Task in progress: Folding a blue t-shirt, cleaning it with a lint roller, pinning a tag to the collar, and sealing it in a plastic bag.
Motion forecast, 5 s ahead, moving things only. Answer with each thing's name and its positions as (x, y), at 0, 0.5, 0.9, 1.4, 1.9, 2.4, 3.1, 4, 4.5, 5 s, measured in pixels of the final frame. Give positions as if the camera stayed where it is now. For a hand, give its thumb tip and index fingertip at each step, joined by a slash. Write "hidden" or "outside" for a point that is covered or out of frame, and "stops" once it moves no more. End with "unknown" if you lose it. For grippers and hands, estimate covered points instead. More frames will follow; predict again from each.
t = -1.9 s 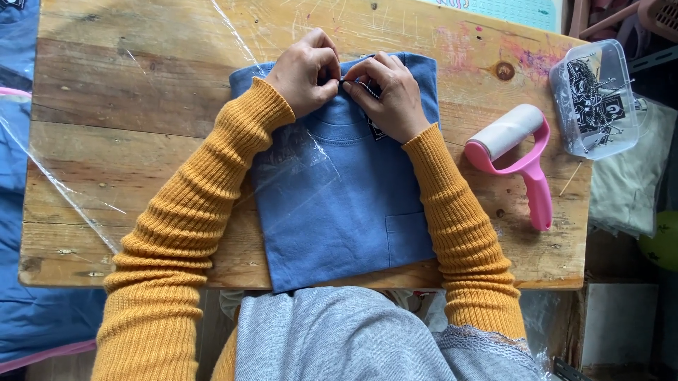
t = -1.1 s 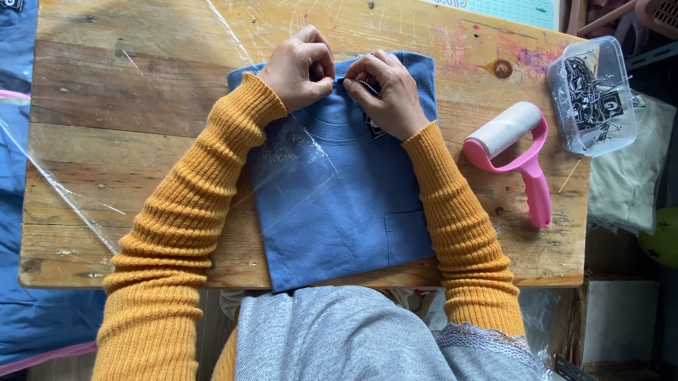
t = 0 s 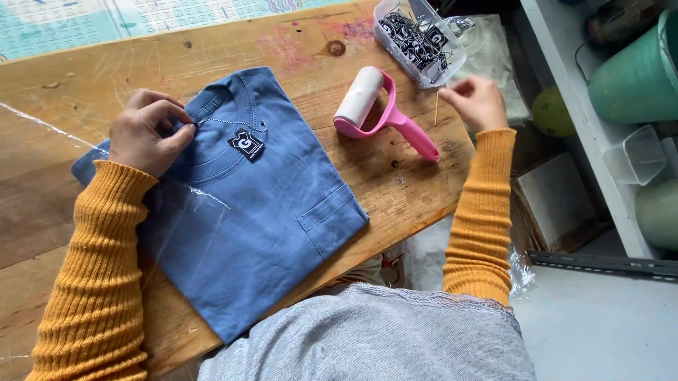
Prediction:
wooden toothpick: (436, 108) (449, 116) (492, 59) (176, 125) (183, 121) (185, 120) (185, 122) (328, 67) hidden hidden
left hand: (193, 127)/(188, 124) (190, 127)/(185, 120) (192, 133)/(184, 127) (193, 129)/(182, 126) (187, 127)/(182, 125) (187, 126)/(183, 125) (188, 128)/(186, 126) (185, 127)/(179, 126) (156, 124)/(154, 127) (172, 139)/(172, 136)
right hand: (436, 90)/(446, 90) (448, 106)/(453, 102) (474, 74)/(481, 72) (203, 120)/(195, 110) (208, 119)/(203, 116) (207, 118)/(202, 115) (202, 120)/(199, 118) (355, 74)/(352, 62) (418, 124)/(422, 110) (228, 133)/(231, 128)

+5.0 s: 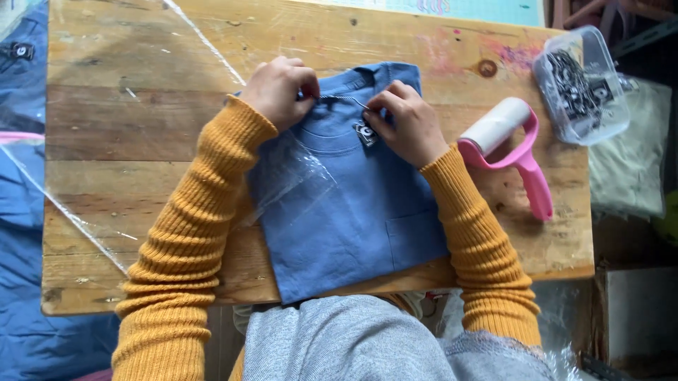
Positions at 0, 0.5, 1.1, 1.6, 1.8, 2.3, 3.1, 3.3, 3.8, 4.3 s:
black hang tag with string: (366, 133) (370, 126) (371, 124) (364, 124) (362, 123) (356, 120) (356, 122) (350, 122) (352, 120) (358, 119)
left hand: (313, 99)/(315, 97) (368, 129)/(346, 115) (361, 128)/(361, 119) (359, 119)/(351, 107) (359, 114)/(348, 106) (321, 100)/(314, 92) (349, 113)/(347, 108) (338, 110)/(344, 105) (341, 110)/(339, 94) (344, 110)/(337, 96)
right hand: (367, 112)/(372, 109) (375, 107)/(379, 88) (377, 103)/(375, 95) (363, 113)/(361, 109) (361, 113)/(357, 113) (356, 112)/(354, 110) (353, 112)/(354, 107) (343, 115)/(346, 110) (344, 111)/(345, 93) (348, 104)/(352, 96)

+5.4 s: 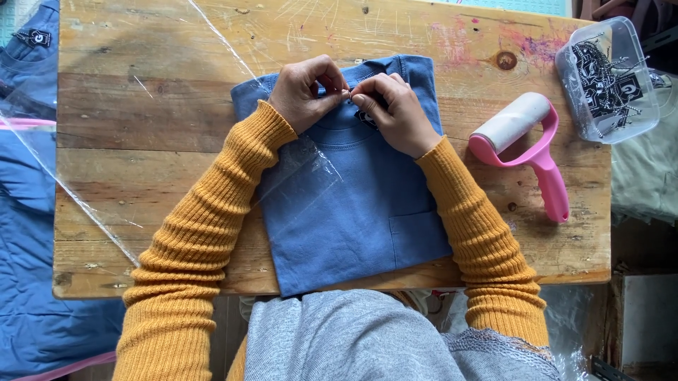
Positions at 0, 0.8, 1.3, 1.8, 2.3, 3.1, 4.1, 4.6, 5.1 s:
left hand: (350, 93)/(343, 89) (352, 93)/(347, 94) (344, 97)/(337, 97) (343, 95)/(334, 93) (355, 98)/(341, 73) (355, 104)/(348, 84) (350, 100)/(349, 95) (351, 100)/(347, 94) (348, 95)/(339, 89)

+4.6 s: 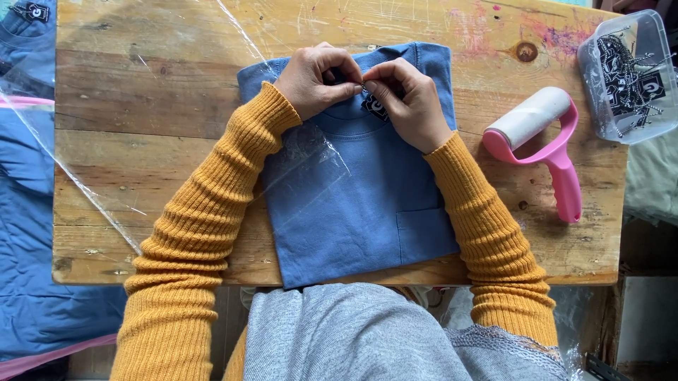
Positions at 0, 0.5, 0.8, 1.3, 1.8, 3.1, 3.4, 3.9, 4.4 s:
left hand: (363, 89)/(360, 83) (360, 83)/(351, 77) (360, 83)/(353, 76) (364, 86)/(362, 78) (361, 83)/(361, 80) (358, 81)/(358, 80) (351, 79)/(352, 79) stops

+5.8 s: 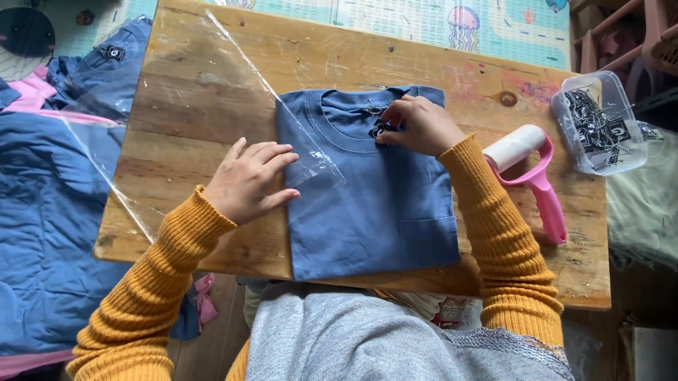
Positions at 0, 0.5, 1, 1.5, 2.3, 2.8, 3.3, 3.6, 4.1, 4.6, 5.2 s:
black hang tag with string: (380, 129) (373, 126) (383, 89) (374, 93) (371, 107) (367, 105) (365, 104) (365, 100) (366, 112) (363, 117) (375, 132)
left hand: (295, 195)/(294, 159) (302, 177)/(303, 145) (338, 138)/(338, 118) (365, 112)/(361, 109) (362, 111)/(362, 106) (362, 110)/(360, 100) (360, 105)/(360, 95) (358, 103)/(360, 83) (361, 111)/(367, 92) (360, 120)/(355, 105) (286, 234)/(271, 204)
right hand: (381, 140)/(387, 122) (367, 116)/(372, 108) (393, 89)/(394, 84) (383, 92)/(384, 86) (378, 102)/(379, 102) (366, 119)/(377, 111) (370, 117)/(377, 115) (375, 113)/(378, 111) (379, 114)/(382, 98) (362, 120)/(371, 94) (367, 131)/(374, 113)

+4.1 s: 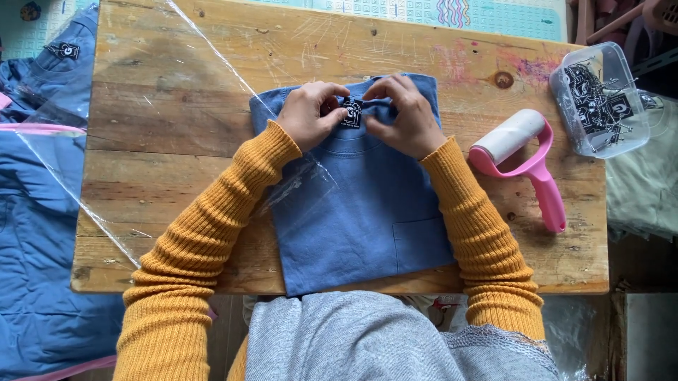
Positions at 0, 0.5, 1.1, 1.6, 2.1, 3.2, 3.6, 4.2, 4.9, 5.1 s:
folded blue t-shirt: (356, 186) (356, 186) (359, 197) (428, 208) (365, 188) (358, 187) (377, 175) (490, 214) (455, 255) (435, 263)
black hang tag with string: (351, 112) (348, 116) (363, 133) (478, 165) hidden hidden hidden hidden hidden hidden
clear plastic bag: (172, 138) (172, 138) (172, 138) (176, 178) (173, 191) (173, 191) (173, 191) (199, 215) (301, 209) (304, 170)
left hand: (345, 110)/(350, 89) (344, 122)/(338, 106) (273, 257)/(255, 226) (272, 228)/(264, 208) (147, 191)/(270, 101) (340, 215)/(321, 153) (322, 227)/(313, 187) (313, 185)/(310, 186) (394, 182)/(403, 159) (417, 149)/(426, 133)
right hand: (365, 114)/(367, 98) (347, 120)/(355, 88) (353, 134)/(360, 111) (477, 161)/(469, 131) (426, 149)/(406, 156) (380, 167)/(379, 148) (411, 170)/(386, 130) (572, 229)/(563, 178) (529, 295)/(503, 269) (496, 286)/(467, 263)

